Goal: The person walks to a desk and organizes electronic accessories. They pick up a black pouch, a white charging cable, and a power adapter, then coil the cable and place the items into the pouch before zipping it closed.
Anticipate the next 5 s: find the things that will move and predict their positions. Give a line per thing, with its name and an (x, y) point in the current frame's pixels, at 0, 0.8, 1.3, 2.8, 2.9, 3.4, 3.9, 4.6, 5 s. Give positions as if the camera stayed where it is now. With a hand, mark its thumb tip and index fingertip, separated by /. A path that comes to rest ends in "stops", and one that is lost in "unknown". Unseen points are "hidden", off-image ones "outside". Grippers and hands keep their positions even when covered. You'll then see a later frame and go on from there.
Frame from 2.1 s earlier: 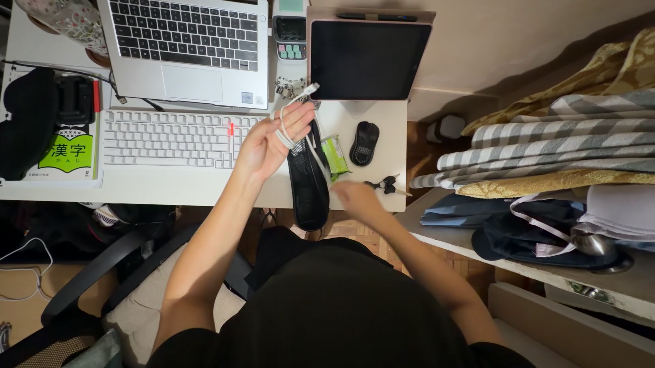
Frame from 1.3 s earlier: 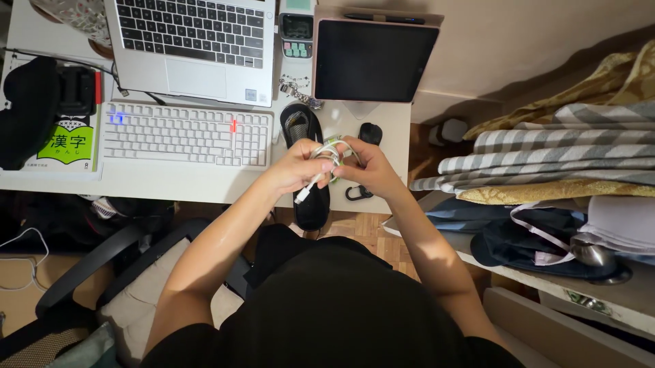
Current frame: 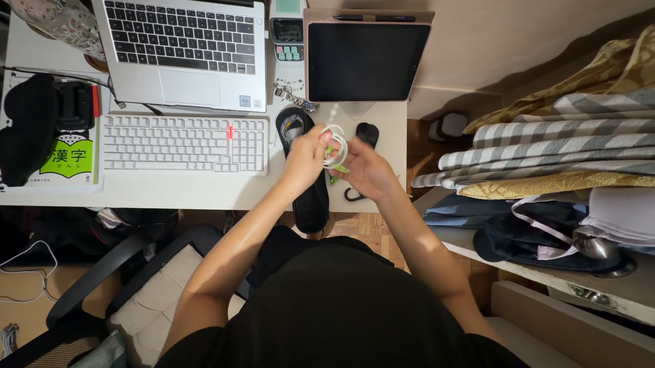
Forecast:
white charging cable: (334, 146) (329, 132) (328, 118) (357, 135) (358, 135) (299, 127) (296, 122) hidden hidden
black zip pouch: (307, 176) (307, 176) (307, 176) (304, 173) (304, 172) (299, 172) (301, 170) (300, 170) (296, 168)
white power adapter: hidden hidden hidden (305, 140) (301, 137) (285, 136) (297, 140) stops
left hand: (330, 134)/(333, 141) (321, 117)/(325, 132) (324, 104)/(324, 108) (298, 146)/(296, 122) (298, 156)/(293, 122) (287, 152)/(276, 125) (298, 161)/(288, 124) (291, 175)/(282, 145) (288, 169)/(283, 139)
right hand: (353, 146)/(338, 145) (350, 118)/(347, 113) (341, 117)/(330, 113) (368, 129)/(365, 125) (366, 128)/(364, 125) (300, 129)/(300, 126) (304, 129)/(303, 125) (296, 138)/(301, 131) (310, 196)/(301, 180)

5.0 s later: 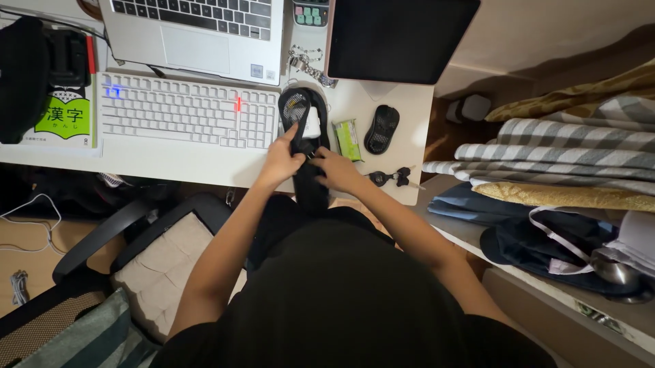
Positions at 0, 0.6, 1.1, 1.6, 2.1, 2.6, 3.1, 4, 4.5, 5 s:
white power adapter: (312, 124) (312, 124) (314, 119) (304, 116) (308, 128) (322, 140) (303, 152) (301, 145) stops
left hand: (300, 155)/(297, 121) (295, 156)/(294, 123) (306, 152)/(303, 120) (311, 141)/(312, 118) (289, 164)/(277, 144) (305, 169)/(301, 158) (293, 165)/(294, 139) (311, 165)/(310, 140) (306, 188)/(303, 186) (321, 209)/(314, 206)
right hand: (321, 183)/(312, 165) (301, 166)/(309, 155) (306, 135)/(315, 110) (319, 136)/(319, 112) (309, 142)/(311, 97) (321, 149)/(327, 134) (307, 166)/(307, 140) (328, 150)/(334, 155) (332, 203)/(336, 197) (323, 207)/(324, 202)

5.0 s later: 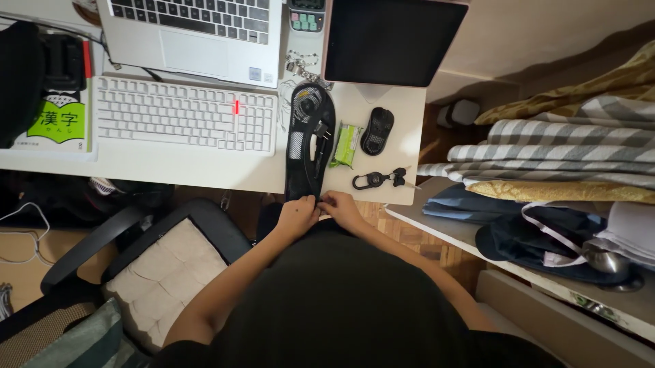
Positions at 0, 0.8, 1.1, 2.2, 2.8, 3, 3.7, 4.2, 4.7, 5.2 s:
black zip pouch: (308, 146) (306, 152) (309, 156) outside outside outside hidden hidden hidden hidden
white power adapter: (296, 145) (290, 164) (288, 172) hidden hidden hidden hidden hidden hidden hidden
black office chair with beige cushion: (164, 278) (164, 278) (164, 278) (164, 278) (164, 278) (164, 278) (164, 278) (144, 279) (163, 306) (122, 313)
left hand: (318, 208)/(311, 206) (305, 188)/(285, 179) (288, 199)/(284, 194) outside outside outside outside (126, 237)/(97, 222) (148, 258)/(119, 260) (70, 236)/(49, 229)
right hand: (320, 205)/(321, 201) (325, 137)/(328, 137) (355, 120)/(358, 123) (11, 149)/outside outside outside (31, 65)/(27, 62) (71, 88)/(65, 85) (124, 107)/(116, 107) (102, 71)/(101, 56)

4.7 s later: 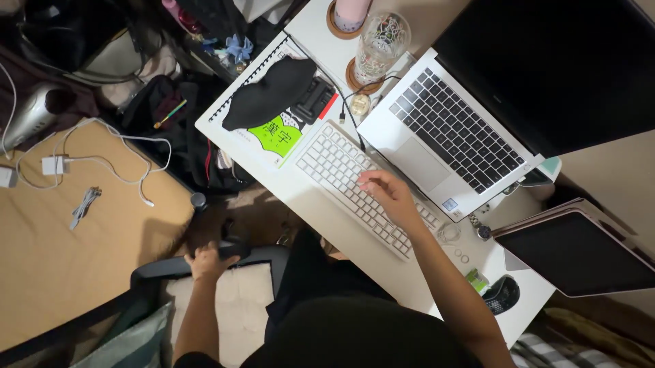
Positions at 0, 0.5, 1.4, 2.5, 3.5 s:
black office chair with beige cushion: (225, 312) (209, 309) hidden hidden hidden
clear patterned glass: (380, 46) (380, 46) (380, 43) (320, 6) outside
round wooden coaster: (362, 78) (362, 78) (357, 71) (313, 44) (312, 37)
black eye mask: (268, 93) (268, 93) (263, 101) (249, 97) (249, 97)
left hand: (240, 260)/(215, 244) (210, 211)/(199, 195) (267, 93)/(253, 75) (297, 57)/(284, 4) (331, 88)/(346, 76)
right hand: (369, 186)/(361, 179) (376, 153)/(378, 140) (346, 43)/(408, 49) (293, 35)/(351, 11) (369, 34)/(389, 16)

